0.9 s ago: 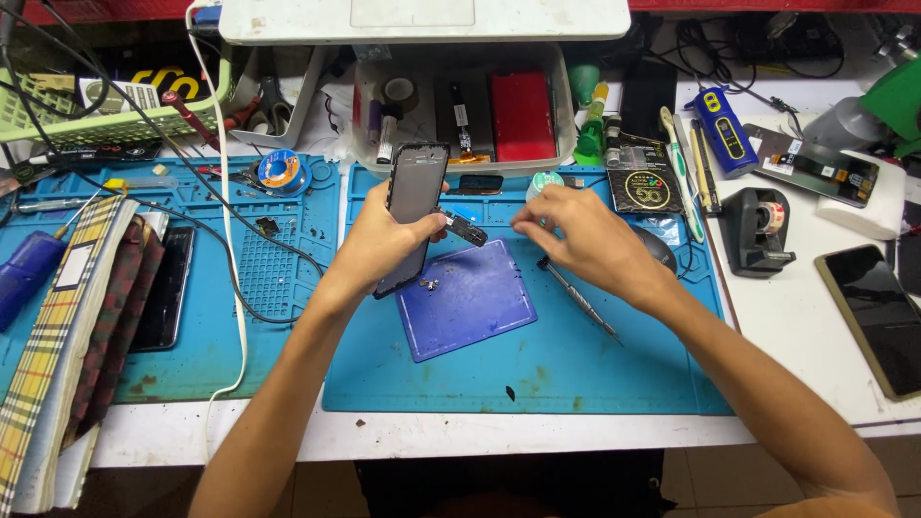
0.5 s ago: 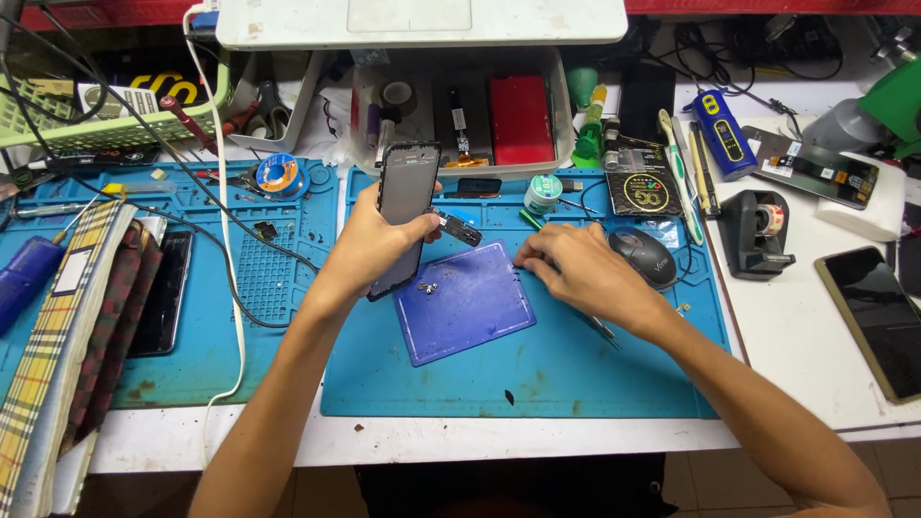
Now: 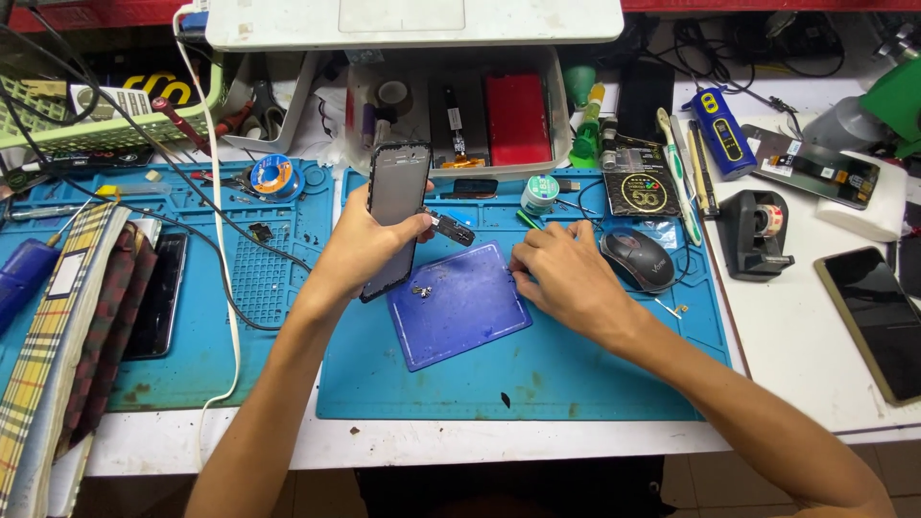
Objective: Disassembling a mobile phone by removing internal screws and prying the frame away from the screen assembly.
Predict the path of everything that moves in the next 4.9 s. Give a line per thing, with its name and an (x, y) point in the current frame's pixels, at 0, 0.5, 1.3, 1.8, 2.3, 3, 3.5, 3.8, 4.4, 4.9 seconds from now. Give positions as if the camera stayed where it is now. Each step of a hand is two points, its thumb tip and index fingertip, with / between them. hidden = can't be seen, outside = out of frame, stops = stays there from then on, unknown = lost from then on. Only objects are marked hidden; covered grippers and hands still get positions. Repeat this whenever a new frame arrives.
phone frame with black rim and grey plate: (394, 216) (397, 216) (407, 221) (401, 221) (403, 220) (416, 229) (422, 232) (416, 228) (408, 226) (407, 225)
small black circuit board: (452, 229) (453, 230) (460, 237) (456, 235) (457, 235) (467, 250) (471, 257) (467, 250) (460, 243) (460, 242)
left hand: (442, 221)/(434, 202) (442, 223)/(434, 206) (442, 229)/(439, 216) (442, 227)/(436, 215) (441, 227)/(436, 215) (445, 238)/(445, 218) (452, 243)/(451, 224) (451, 232)/(449, 216) (443, 229)/(440, 215) (440, 232)/(438, 214)
right hand: (520, 278)/(521, 272) (517, 271)/(517, 265) (516, 245)/(506, 244) (504, 276)/(505, 271) (507, 262)/(517, 266) (490, 241)/(478, 244) (475, 257)/(472, 261) (490, 245)/(489, 251) (513, 279)/(519, 279) (512, 275)/(526, 278)

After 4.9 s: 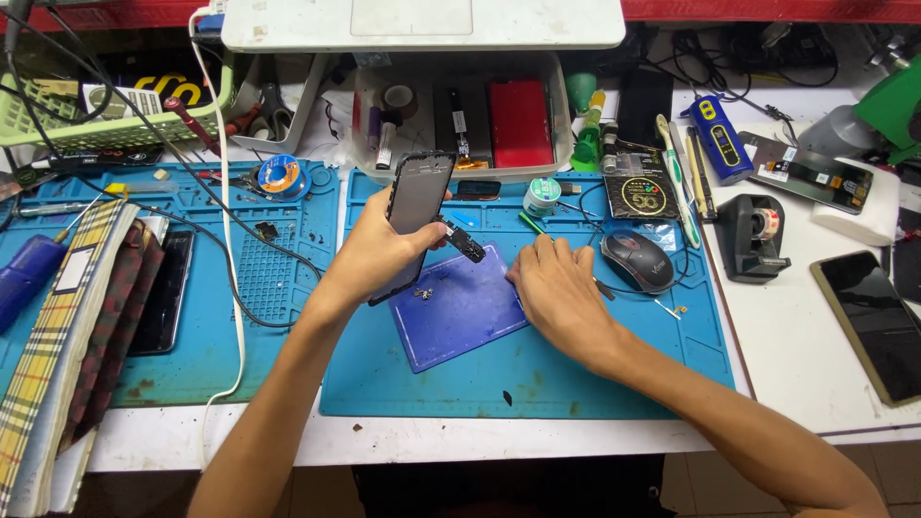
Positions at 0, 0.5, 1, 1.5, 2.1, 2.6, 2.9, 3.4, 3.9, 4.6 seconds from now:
phone frame with black rim and grey plate: (413, 224) (418, 226) (422, 229) (423, 230) (419, 233) (426, 235) (405, 221) (379, 204) (353, 192) (341, 186)
small black circuit board: (465, 242) (468, 248) (473, 251) (473, 249) (478, 246) (483, 239) (504, 174) (470, 155) (464, 160) (464, 160)
dark blue rectangular pad: (460, 308) (460, 308) (460, 308) (460, 308) (460, 308) (460, 308) (460, 308) (460, 308) (452, 310) (422, 268)
left hand: (445, 232)/(443, 214) (451, 232)/(449, 217) (458, 241)/(452, 226) (460, 239)/(453, 225) (469, 233)/(457, 214) (472, 236)/(463, 219) (443, 207)/(439, 189) (407, 179)/(410, 162) (361, 162)/(371, 145) (350, 151)/(366, 138)
right hand: (514, 275)/(528, 279) (497, 253)/(502, 255) (487, 255)/(489, 256) (483, 266)/(477, 247) (483, 264)/(483, 230) (494, 253)/(489, 232) (515, 190)/(515, 173) (472, 150)/(490, 133) (483, 356)/(457, 266) (443, 314)/(444, 239)

